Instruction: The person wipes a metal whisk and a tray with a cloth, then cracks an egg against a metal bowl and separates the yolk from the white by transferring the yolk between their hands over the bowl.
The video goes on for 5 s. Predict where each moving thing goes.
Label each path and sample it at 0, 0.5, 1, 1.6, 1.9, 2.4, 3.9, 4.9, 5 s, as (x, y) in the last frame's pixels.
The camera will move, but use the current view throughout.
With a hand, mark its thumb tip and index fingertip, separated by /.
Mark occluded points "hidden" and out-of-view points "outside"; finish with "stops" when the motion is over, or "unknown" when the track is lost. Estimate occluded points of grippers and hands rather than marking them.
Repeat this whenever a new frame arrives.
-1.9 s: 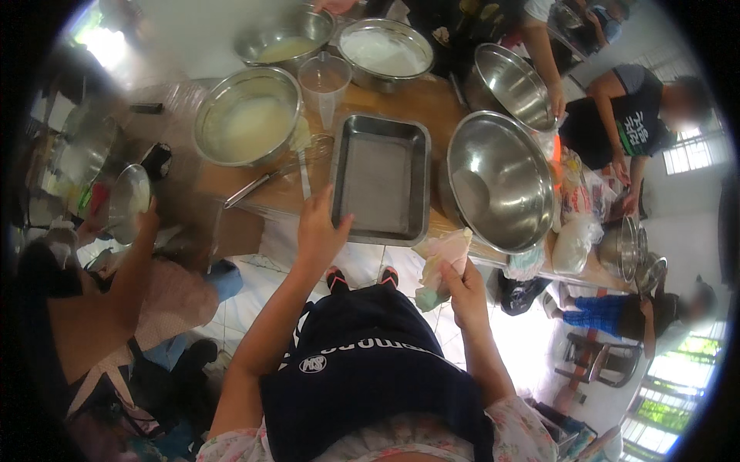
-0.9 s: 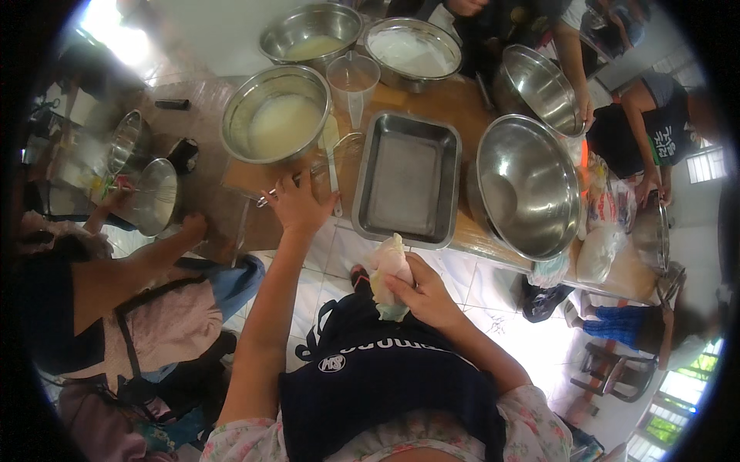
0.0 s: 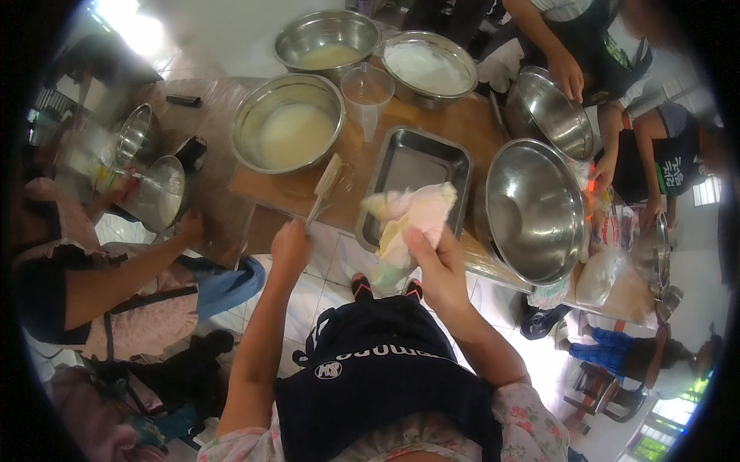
pink and green cloth: (407, 225) (321, 186) (348, 162) (357, 159) stops
rectangular metal tray: (419, 185) (419, 185) (419, 185) (419, 185) (419, 185) (419, 185) (406, 171) stops
metal whisk: (324, 206) (255, 292) (290, 231) (331, 181) (321, 179) stops
cream spatula with white handle: (323, 194) (244, 283) (291, 208) (335, 172) (334, 167) (330, 171) stops
clear plastic measuring cup: (368, 92) (368, 92) (368, 92) (367, 92) (369, 93) (373, 81) (452, 270) (463, 265) (461, 265)
left hand: (302, 235)/(300, 230) (270, 317)/(268, 316) (286, 267)/(284, 260) (319, 209)/(316, 202) (323, 191)/(323, 175) (327, 191)/(330, 178) (359, 165)/(355, 147) (351, 170)/(340, 147) (341, 174)/(333, 153)
right hand: (409, 239)/(401, 225) (324, 226)/(321, 198) (324, 199)/(330, 174) (362, 123)/(380, 101) (368, 130)/(377, 113) (371, 123)/(381, 107) (442, 319)/(455, 302) (453, 312)/(463, 295) (454, 313)/(463, 296)

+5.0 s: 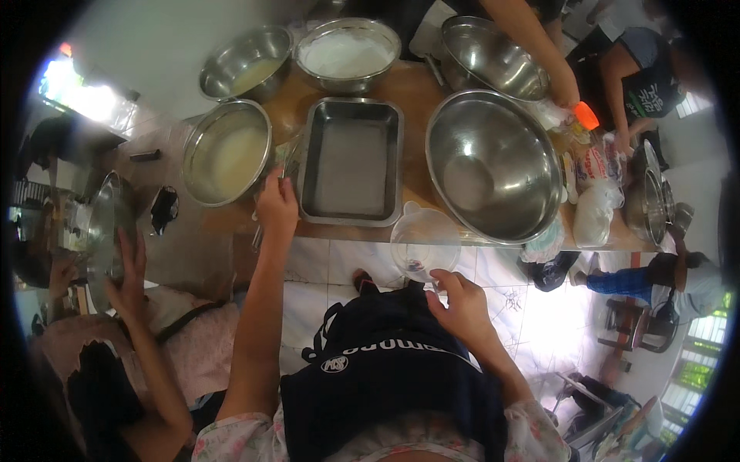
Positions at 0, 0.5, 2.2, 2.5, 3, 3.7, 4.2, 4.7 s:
metal whisk: (269, 202) (277, 193) (321, 173) stops
cream spatula with white handle: (264, 199) (278, 184) (306, 152) stops
clear plastic measuring cup: (424, 244) hidden (425, 242) (423, 239) (423, 241) (420, 233) (419, 222) (409, 204)
steel bowl of pale batter: (228, 152) (228, 152) (228, 152) (228, 152) (228, 152) (228, 153) (205, 167) (224, 183)
left hand: (292, 186)/(279, 168) (277, 214)/(267, 186) (299, 187)/(291, 183) (301, 182)/(293, 175) (285, 203)/(280, 188) (209, 192)/(217, 190) (198, 210)/(206, 204) (209, 228)/(218, 221)

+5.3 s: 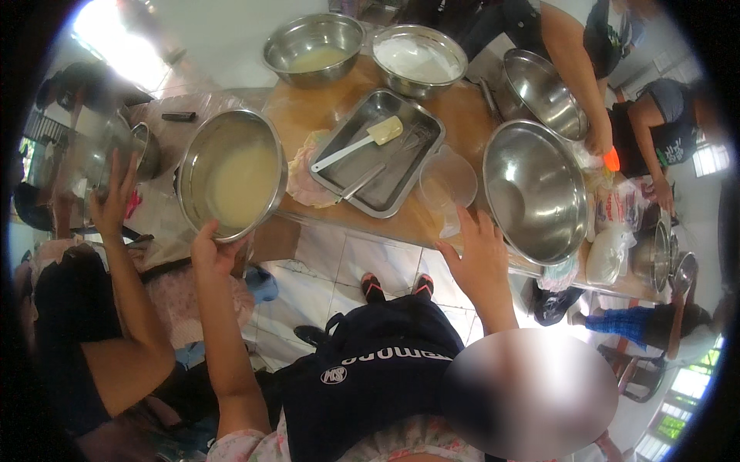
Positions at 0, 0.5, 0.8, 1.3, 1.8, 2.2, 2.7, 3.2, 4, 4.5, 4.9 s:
pink and green cloth: (308, 171) (308, 171) (306, 177) (279, 151) (291, 133) (331, 103) stops
rectangular metal tray: (378, 152) (378, 152) (378, 152) (378, 152) (378, 152) (378, 152) (378, 152) (378, 152) (370, 147) (366, 152) (366, 162)
metal whisk: (380, 166) (380, 166) (380, 166) (380, 166) (380, 166) (380, 166) (380, 166) (380, 166) (389, 170) (365, 161) (365, 161)
cream spatula with white handle: (361, 142) (361, 142) (361, 142) (361, 142) (361, 142) (361, 142) (361, 142) (361, 142) (373, 165) (356, 160) (356, 160)
steel bowl of pale batter: (232, 176) (214, 205) (211, 219) (221, 202) (235, 183) (251, 159) (261, 140) (263, 133) stops
left hand: (214, 219)/(222, 212) (202, 257)/(207, 250) (201, 270)/(207, 262) (207, 255)/(212, 247) (213, 233)/(219, 224) (232, 204)/(238, 196) (244, 177)/(252, 176) (370, 179)/(361, 145) (365, 198)/(356, 173) (321, 177)/(318, 175) (334, 202)/(324, 192)
right hand: (446, 239)/(462, 205) (306, 137)/(304, 135) (309, 145)/(306, 144) (289, 144)/(283, 132) (308, 124)/(309, 126) (350, 92)/(352, 89) (363, 118)/(367, 107) (438, 267)/(464, 248) (418, 218)/(425, 212) (418, 228)/(426, 226) (417, 230)/(424, 224)

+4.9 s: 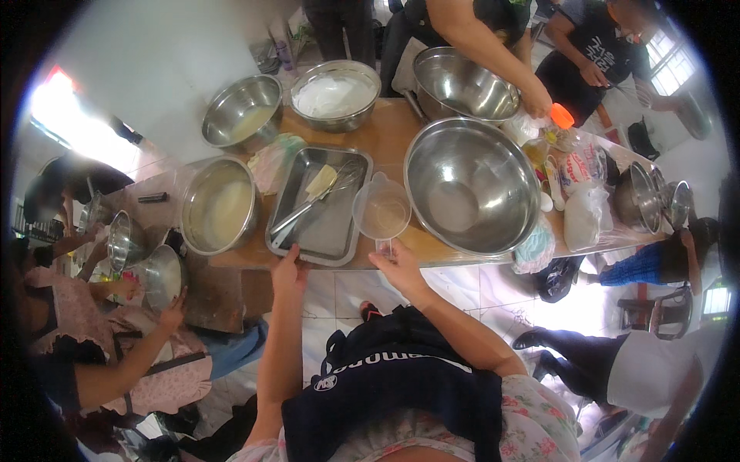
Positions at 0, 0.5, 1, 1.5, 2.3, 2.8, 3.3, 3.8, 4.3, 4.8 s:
clear plastic measuring cup: (382, 210) (378, 153) (375, 146) (384, 136) stops
white egg: (545, 202) (545, 202) (545, 202) (545, 202) (545, 202) (528, 195) (522, 202) (551, 196) (551, 242) (355, 271)
left hand: (297, 249)/(287, 242) (302, 265)/(293, 258) (296, 264)/(288, 257) (294, 257)/(295, 252) (404, 348)/(397, 345) (517, 296)/(513, 268) (562, 280)/(564, 251) (558, 207)/(547, 203) (534, 219)/(541, 216) (352, 265)/(364, 247)
right hand: (372, 256)/(379, 248) (369, 176)/(369, 189) (380, 165)/(393, 164) (413, 313)/(421, 300) (561, 229)/(561, 226) (525, 211)/(522, 200) (515, 209)/(519, 198) (547, 200)/(548, 185) (546, 256)/(548, 232) (391, 251)/(385, 232)

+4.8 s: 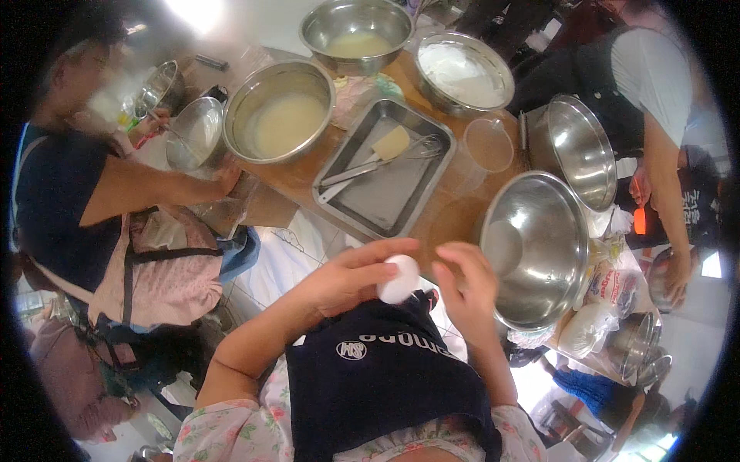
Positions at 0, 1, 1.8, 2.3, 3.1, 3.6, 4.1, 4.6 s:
cream spatula with white handle: (368, 162) (370, 163) (387, 170) (375, 156) (358, 185) (371, 194) stops
white egg: (398, 278) (283, 238) (285, 232) (293, 224) (305, 229) (335, 266) (485, 342) (455, 362)
left hand: (396, 268)/(413, 249) (278, 233)/(303, 224) (279, 235)/(301, 214) (281, 227)/(308, 205) (289, 223)/(319, 207) (313, 261)/(350, 241) (464, 338)/(482, 312) (432, 352)/(454, 332)
right hand: (436, 270)/(443, 250) (360, 189)/(355, 177) (378, 163)/(383, 164) (374, 165)/(381, 170) (355, 192)/(352, 181) (362, 218)/(365, 204) (462, 354)/(465, 343) (457, 350)/(453, 340)

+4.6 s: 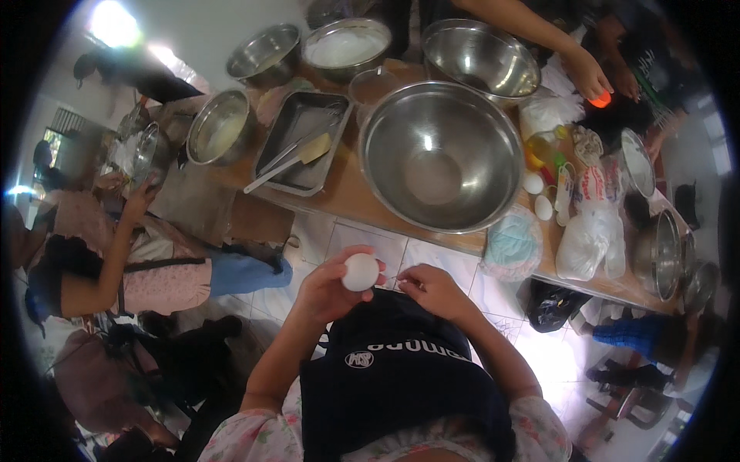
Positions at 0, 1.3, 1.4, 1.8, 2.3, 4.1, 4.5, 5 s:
cream spatula with white handle: (291, 162) (329, 190) (330, 191) (540, 204) (468, 169) (434, 143) (443, 151) (466, 162)
white egg: (360, 271) (259, 224) (262, 219) (405, 165) (460, 159) (406, 138) (422, 141) (445, 152)
left hand: (339, 267)/(368, 250) (238, 215)/(266, 207) (241, 210)/(270, 200) (384, 159)/(408, 146) (451, 164)/(465, 143) (401, 147)/(409, 116) (423, 148)/(431, 120) (447, 160)/(455, 131)
right hand: (405, 284)/(403, 278) (326, 199)/(324, 191) (340, 209)/(335, 184) (531, 230)/(524, 211) (486, 214)/(489, 183) (452, 184)/(452, 166) (462, 190)/(464, 171) (480, 201)/(482, 180)

